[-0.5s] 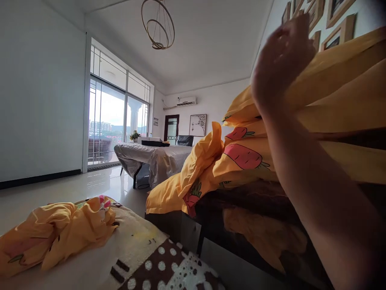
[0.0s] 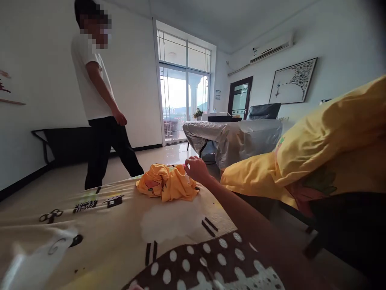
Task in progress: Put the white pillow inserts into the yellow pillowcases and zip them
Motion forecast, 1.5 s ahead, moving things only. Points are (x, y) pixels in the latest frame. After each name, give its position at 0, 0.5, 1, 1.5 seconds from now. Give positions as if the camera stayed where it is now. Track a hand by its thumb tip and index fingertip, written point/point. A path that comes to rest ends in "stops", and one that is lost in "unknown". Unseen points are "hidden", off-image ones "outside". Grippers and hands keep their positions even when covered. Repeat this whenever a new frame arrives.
empty yellow pillowcase with carrot print: (175, 183) (173, 176) (64, 237) outside
right hand: (187, 165)/(186, 167) (176, 149)/(174, 149) (33, 132)/(54, 109) outside

